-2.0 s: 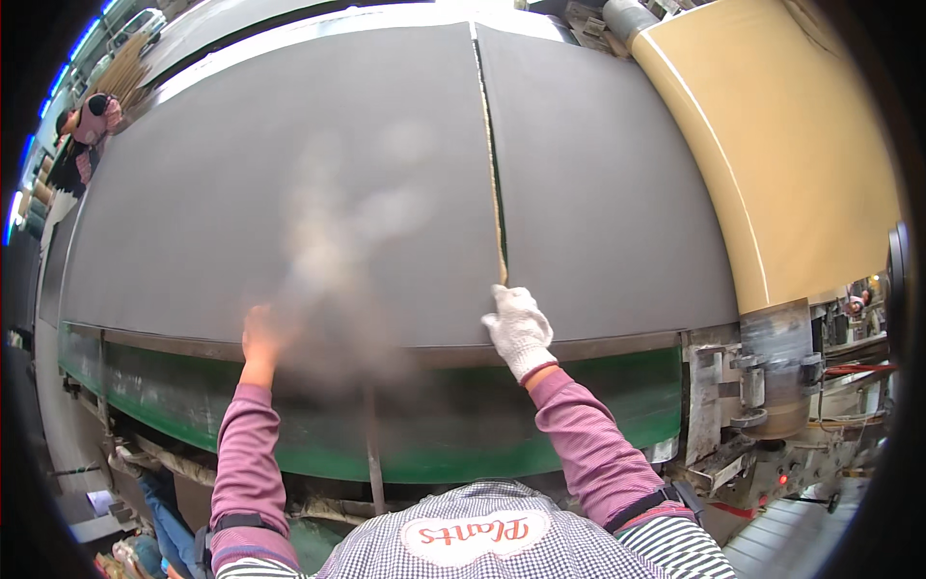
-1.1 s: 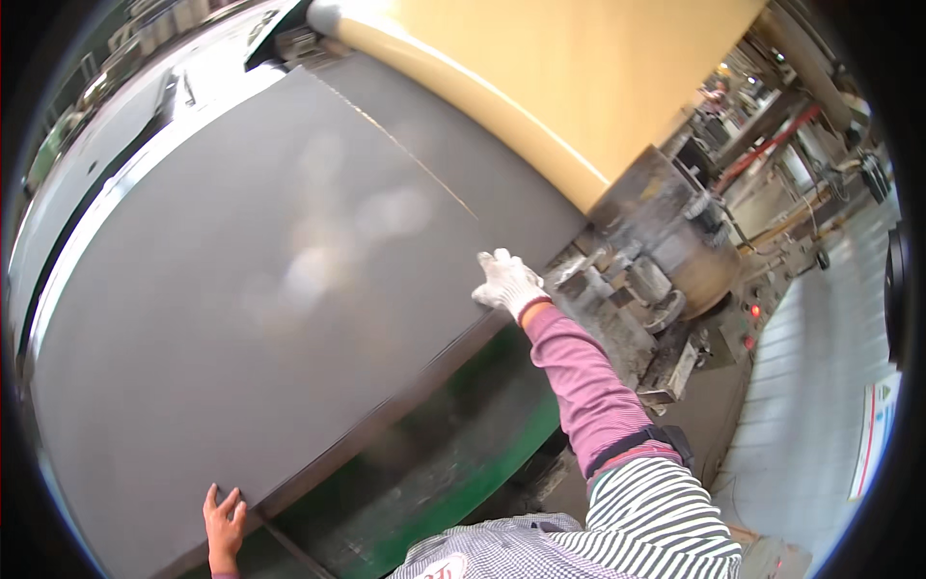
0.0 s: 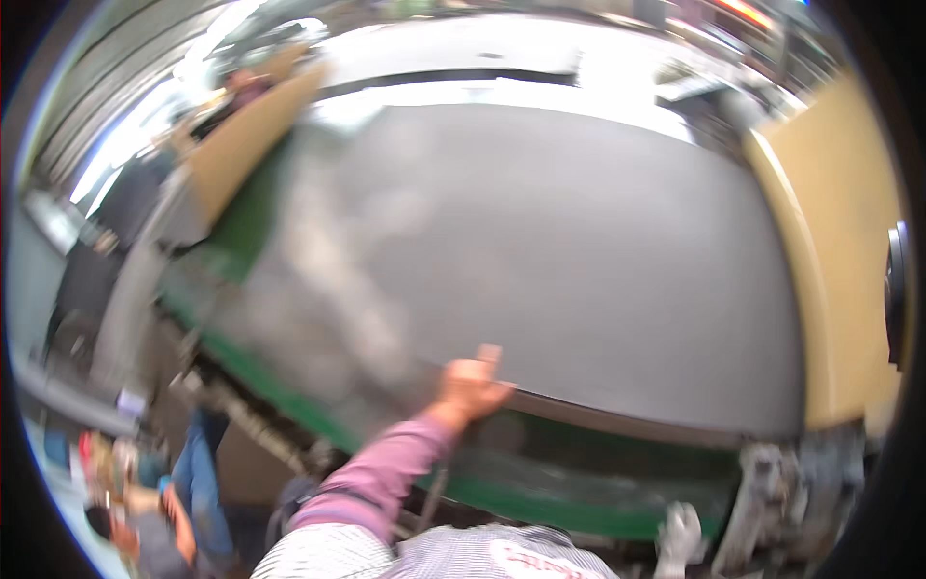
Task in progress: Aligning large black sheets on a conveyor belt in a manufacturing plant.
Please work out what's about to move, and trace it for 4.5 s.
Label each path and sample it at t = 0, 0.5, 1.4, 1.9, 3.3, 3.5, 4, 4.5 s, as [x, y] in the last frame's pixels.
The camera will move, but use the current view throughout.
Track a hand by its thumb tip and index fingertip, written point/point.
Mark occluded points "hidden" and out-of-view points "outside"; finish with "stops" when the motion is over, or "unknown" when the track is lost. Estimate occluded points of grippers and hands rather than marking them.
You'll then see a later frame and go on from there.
large black sheet: [521, 253] [594, 259] [598, 287] [598, 287] [598, 287] hidden hidden hidden
large black sheet: [246, 145] [246, 145] [246, 145] [391, 243] [692, 302] [650, 296] [575, 270] [580, 260]
left hand: [507, 389]/[490, 358] [468, 372]/[469, 362] [481, 358]/[479, 334] [394, 359]/[379, 330] [493, 397]/[490, 378] [516, 384]/[516, 364] [491, 396]/[474, 375] [443, 371]/[442, 364]
right hand: [674, 503]/[670, 509] [638, 476]/[635, 482] [666, 470]/[668, 460] [516, 380]/[534, 351] [731, 418]/[745, 397] [738, 402]/[745, 386] [678, 492]/[675, 489] [642, 467]/[638, 465]

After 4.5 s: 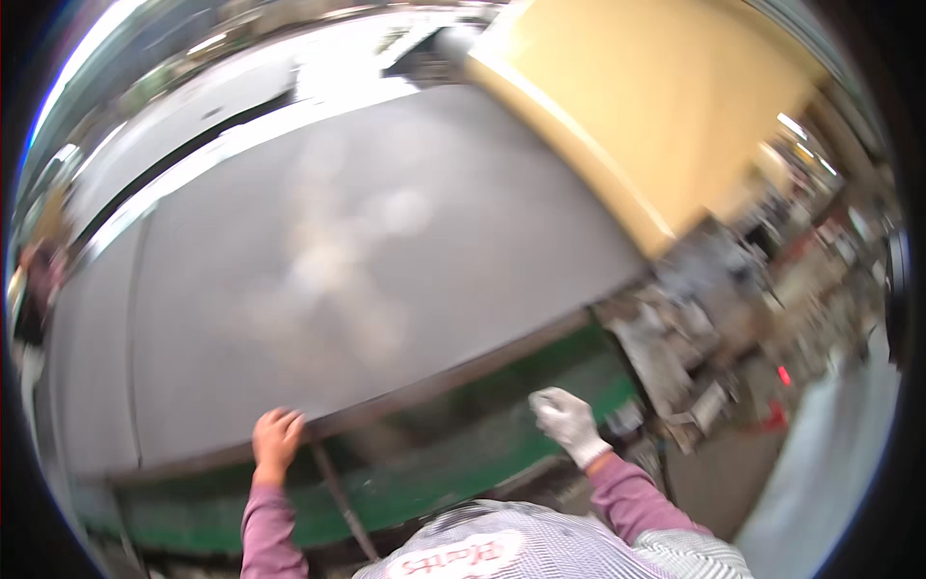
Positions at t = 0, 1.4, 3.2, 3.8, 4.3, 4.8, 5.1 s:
large black sheet: [362, 253] [418, 226] hidden hidden hidden hidden hidden
large black sheet: [94, 355] [179, 320] [409, 248] [266, 293] [373, 255] [380, 258] [547, 191]
large black sheet: hidden hidden hidden [93, 339] [93, 339] [93, 339] [140, 352]
left hand: [309, 420]/[305, 414] [266, 408]/[235, 393] [309, 383]/[286, 359] [387, 388]/[354, 367] [309, 411]/[303, 400] [322, 407]/[314, 389] [256, 391]/[239, 379]
right hand: [541, 403]/[537, 403] [437, 371]/[432, 349] [569, 312]/[571, 296] [566, 424]/[564, 428] [543, 411]/[542, 408] [556, 399]/[557, 399] [495, 374]/[490, 356]

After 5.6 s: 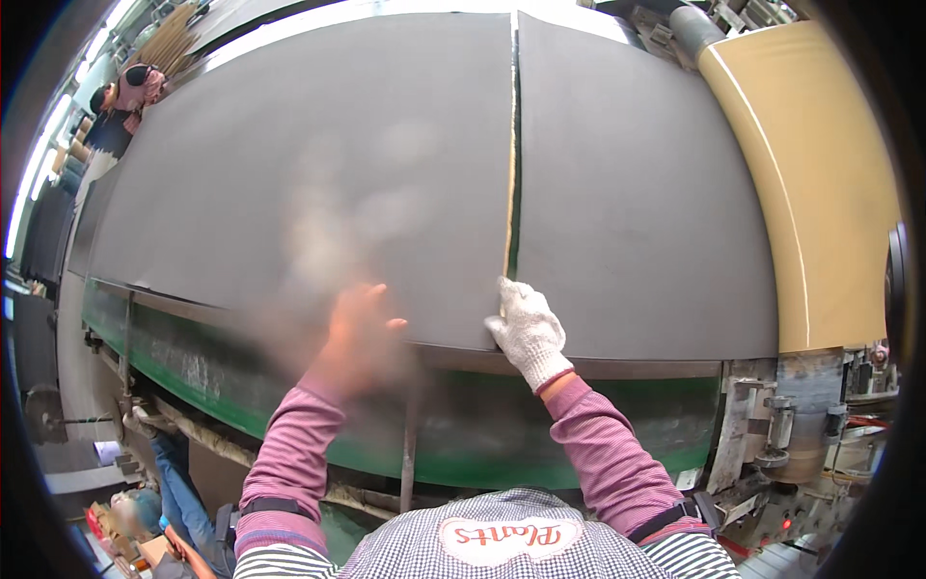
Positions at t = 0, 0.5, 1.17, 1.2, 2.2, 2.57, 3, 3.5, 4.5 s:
large black sheet: [311, 174] [326, 193] [604, 208] [609, 211] [531, 197] [493, 181] [617, 216] [632, 217] [651, 178]
large black sheet: hidden hidden hidden hidden [136, 202] [136, 202] [136, 202] [136, 202] [261, 222]
left hand: [393, 323]/[376, 289] [328, 306]/[314, 303] [413, 345]/[415, 329] [426, 347]/[427, 330] [491, 352]/[471, 314] [423, 328]/[398, 314] [493, 341]/[481, 302] [452, 335]/[432, 305] [291, 311]/[276, 312]
right hand: [499, 321]/[508, 285] [633, 326]/[629, 300] [700, 342]/[708, 322] [706, 341]/[711, 324] [635, 444]/[636, 436] [653, 432]/[651, 423] [648, 437]/[651, 428] [655, 421]/[655, 421] [596, 322]/[596, 289]

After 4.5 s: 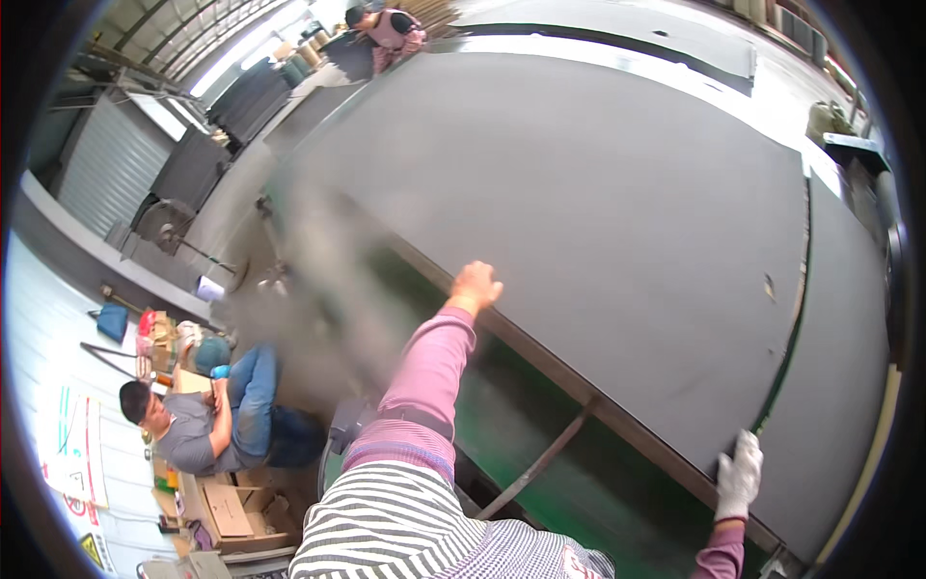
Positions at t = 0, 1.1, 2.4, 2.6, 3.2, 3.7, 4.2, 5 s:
large black sheet: [564, 203] [816, 395] [761, 337] [786, 372] [781, 327] stops
large black sheet: hidden hidden [596, 182] [596, 182] [596, 182] [576, 198] [530, 206] [808, 391]
left hand: [509, 286]/[493, 278] [602, 387]/[613, 369] [575, 358]/[569, 341] [611, 382]/[607, 366] [631, 377]/[635, 349] [554, 324]/[540, 286] [504, 292]/[495, 286] [566, 366]/[573, 352]
right hand: [726, 460]/[744, 433] [781, 498]/[785, 496] [690, 536]/[689, 534] [682, 531]/[684, 529] [709, 524]/[706, 523] [654, 393]/[674, 372] [717, 444]/[739, 412] [767, 490]/[774, 487]

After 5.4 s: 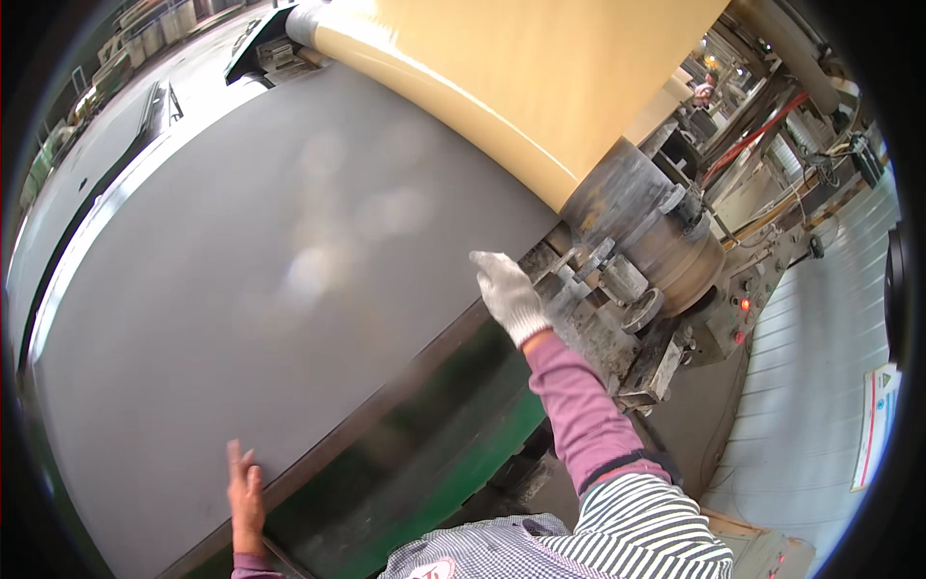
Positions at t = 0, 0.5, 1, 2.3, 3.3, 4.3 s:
large black sheet: [268, 289] [136, 408] [188, 309] [219, 271] [219, 271] hidden
large black sheet: hidden hidden hidden [98, 457] [133, 344] [221, 301]
left hand: [252, 472]/[225, 448] [290, 467]/[255, 455] [230, 485]/[195, 470] [206, 501]/[178, 493] [214, 515]/[206, 507] [208, 501]/[179, 488]
right hand: [484, 275]/[479, 257] [461, 408]/[458, 407] [436, 389]/[436, 382] [299, 412]/[284, 395] [349, 336]/[354, 287] [437, 335]/[437, 322]

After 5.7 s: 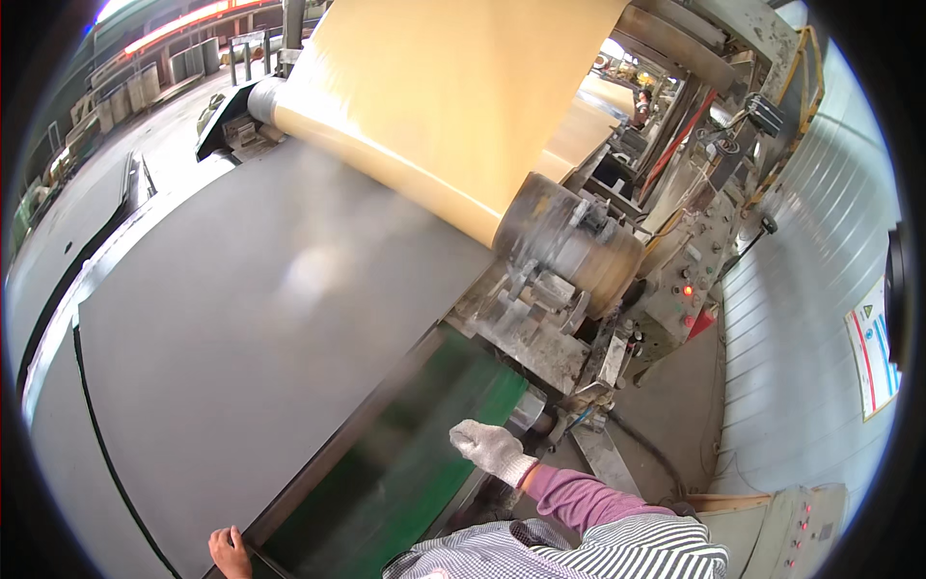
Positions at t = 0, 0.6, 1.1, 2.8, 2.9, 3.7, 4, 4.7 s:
large black sheet: [268, 318] [162, 386] [162, 386] hidden hidden hidden hidden hidden
large black sheet: [80, 470] [81, 509] [101, 489] [218, 379] [219, 378] [227, 372] [252, 354] [254, 324]
left hand: [239, 526]/[232, 522] [213, 522]/[188, 514] [220, 530]/[206, 527] [225, 529]/[224, 529] [232, 523]/[229, 523] [204, 536]/[206, 543] [247, 511]/[238, 517] [221, 533]/[177, 513]
right hand: [455, 439]/[456, 432] [380, 420]/[367, 408] [307, 447]/[291, 425] [572, 507]/[575, 504] [582, 515]/[585, 511] [605, 510]/[610, 506] [591, 509]/[592, 505] [503, 431]/[502, 426]

